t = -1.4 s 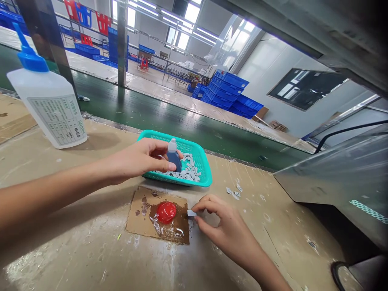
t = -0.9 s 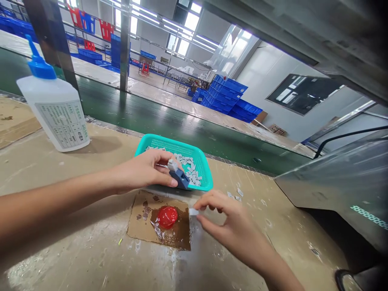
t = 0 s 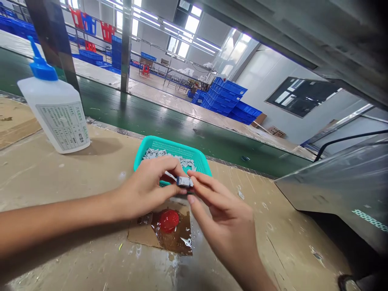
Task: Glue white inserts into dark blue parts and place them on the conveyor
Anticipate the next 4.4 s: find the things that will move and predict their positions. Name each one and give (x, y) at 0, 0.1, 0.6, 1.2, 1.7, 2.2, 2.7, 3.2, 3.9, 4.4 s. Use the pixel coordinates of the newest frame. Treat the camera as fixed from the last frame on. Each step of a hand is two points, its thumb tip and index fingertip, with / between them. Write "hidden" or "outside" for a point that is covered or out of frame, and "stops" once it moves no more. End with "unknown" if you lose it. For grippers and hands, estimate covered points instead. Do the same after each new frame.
dark blue part with pale tip: (184, 182) (186, 179) (172, 139) hidden (164, 112) (145, 123) stops
dark blue part with pale tip: (246, 158) (246, 158) (246, 158) (246, 158) (246, 158) (246, 158) (246, 158) (231, 141) (210, 117) (184, 142)
small white insert: (191, 183) (191, 179) (171, 150) hidden hidden hidden hidden hidden hidden hidden
small white insert: hidden hidden hidden hidden hidden (220, 189) (227, 187) (219, 189) (209, 206) (192, 224)
left hand: (186, 187)/(185, 185) (186, 184)/(188, 183) (185, 154)/(187, 151) (166, 136)/(167, 139) (154, 124)/(150, 126) (140, 128)/(137, 117) (177, 123)/(176, 123) (215, 149)/(212, 146) (201, 125)/(203, 120) (183, 145)/(187, 137)
right hand: (191, 195)/(184, 180) (189, 200)/(186, 174) (203, 161)/(205, 136) (186, 168)/(178, 169) (189, 165)/(186, 168) (221, 189)/(217, 187) (234, 189)/(221, 185) (224, 194)/(217, 192) (217, 211)/(210, 209) (202, 226)/(195, 230)

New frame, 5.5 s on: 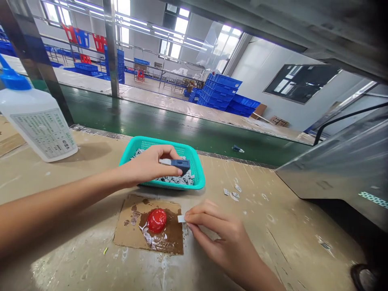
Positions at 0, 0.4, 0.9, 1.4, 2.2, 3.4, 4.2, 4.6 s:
dark blue part with pale tip: (177, 165) (190, 196) (194, 202) (184, 153) (171, 145) (144, 127) stops
dark blue part with pale tip: (238, 150) (238, 150) (238, 150) (238, 150) (238, 150) (238, 150) (180, 127) (185, 149)
small white insert: (181, 218) (209, 199) (197, 201) hidden hidden hidden hidden hidden
small white insert: hidden hidden hidden hidden hidden (210, 203) (181, 222) (181, 222)
left hand: (183, 171)/(177, 165) (190, 203)/(191, 197) (197, 211)/(197, 203) (188, 152)/(190, 156) (172, 146)/(184, 141) (186, 141)/(191, 135) (180, 123)/(180, 126) (188, 159)/(189, 152)
right hand: (195, 220)/(186, 224) (215, 207)/(211, 203) (208, 212)/(199, 207) (211, 203)/(209, 182) (178, 159)/(179, 162) (209, 208)/(206, 204) (190, 223)/(180, 229) (196, 224)/(184, 226)

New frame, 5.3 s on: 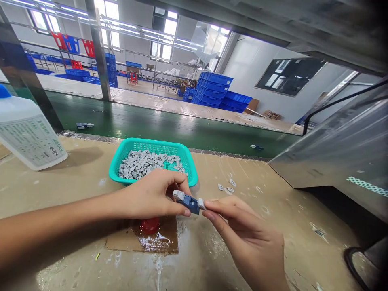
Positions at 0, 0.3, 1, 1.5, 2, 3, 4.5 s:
dark blue part with pale tip: (188, 202) (188, 206) (176, 155) (167, 146) (162, 144) hidden (102, 124)
dark blue part with pale tip: (256, 147) (256, 147) (256, 147) (256, 147) (256, 147) (256, 147) (205, 109)
small white insert: (201, 203) (196, 206) (174, 161) (168, 156) (163, 151) hidden hidden
small white insert: hidden hidden hidden hidden hidden (196, 203) (199, 215)
left hand: (192, 213)/(191, 203) (194, 215)/(190, 208) (175, 150)/(183, 159) (173, 144)/(167, 161) (168, 136)/(166, 156) (132, 131)/(129, 129) (195, 127)/(199, 124)
right hand: (208, 211)/(203, 204) (203, 215)/(197, 208) (200, 220)/(207, 185) (180, 173)/(170, 171) (166, 155)/(167, 163) (194, 203)/(193, 203) (203, 218)/(192, 201)

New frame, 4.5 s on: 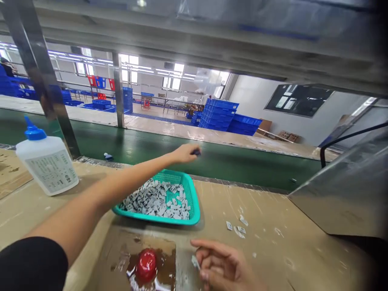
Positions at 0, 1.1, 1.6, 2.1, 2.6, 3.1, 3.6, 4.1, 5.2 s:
dark blue part with pale tip: (196, 151) (134, 193) (147, 206) (142, 210) (144, 218) (137, 216) (121, 181) (126, 170) hidden
small white insert: (196, 262) (168, 257) (164, 259) (190, 215) (166, 216) (164, 214) (158, 170) (151, 162) hidden
left hand: (196, 156)/(201, 152) (162, 195)/(171, 183) (171, 202)/(179, 196) (170, 202)/(170, 210) (169, 215)/(170, 219) (173, 204)/(168, 217) (161, 171)/(166, 172) (153, 163)/(156, 163) (146, 159)/(147, 156)
right hand: (199, 267)/(190, 241) (181, 261)/(169, 265) (182, 260)/(170, 264) (195, 222)/(188, 216) (177, 214)/(167, 219) (176, 218)/(163, 219) (187, 200)/(178, 195) (174, 198)/(169, 199) (195, 193)/(189, 193)

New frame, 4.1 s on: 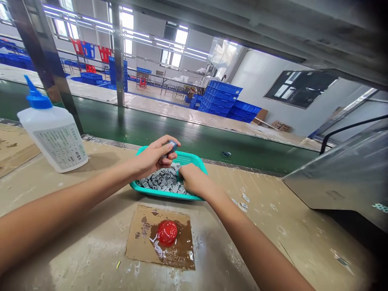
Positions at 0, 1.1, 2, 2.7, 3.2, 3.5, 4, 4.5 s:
dark blue part with pale tip: (171, 148) hidden (106, 139) (106, 139) (106, 139) (106, 139) (106, 139) hidden
dark blue part with pale tip: (226, 154) (226, 154) hidden (192, 163) (198, 178) (202, 190) (212, 212) (215, 192)
small white insert: hidden hidden (220, 195) (192, 236) (193, 233) (209, 232) (213, 211) (255, 214)
left hand: (175, 145)/(178, 144) (156, 142)/(155, 139) unknown
right hand: (186, 180)/(181, 181) (214, 175)/(206, 175) (219, 194)/(217, 195) (198, 235)/(193, 236) (198, 232)/(194, 233) (212, 232)/(208, 231) (216, 216)/(215, 211) (256, 221)/(255, 193)

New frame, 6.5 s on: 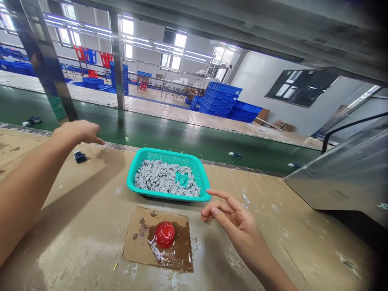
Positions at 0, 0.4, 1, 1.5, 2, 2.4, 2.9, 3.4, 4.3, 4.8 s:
dark blue part with pale tip: (235, 154) (235, 154) (235, 154) (235, 154) (235, 154) (235, 154) (235, 154) (187, 147) (194, 162) (198, 167)
small white insert: hidden hidden hidden hidden (196, 174) (200, 183) (213, 197) (201, 219) (190, 236) (193, 234)
left hand: (110, 144)/(102, 138) (168, 176)/(176, 158) (160, 167)/(168, 166) (166, 161)/(177, 149) (198, 181)/(197, 175) (200, 181)/(197, 179) (219, 203)/(207, 199) (194, 144)/(194, 140) (199, 167)/(202, 161) (204, 175)/(210, 165)
right hand: (213, 204)/(207, 192) (185, 188)/(177, 184) (186, 185)/(180, 184) (196, 177)/(186, 174) (195, 175)/(189, 171) (199, 183)/(194, 182) (223, 203)/(211, 203) (209, 220)/(203, 220) (201, 237)/(193, 238) (202, 235)/(195, 237)

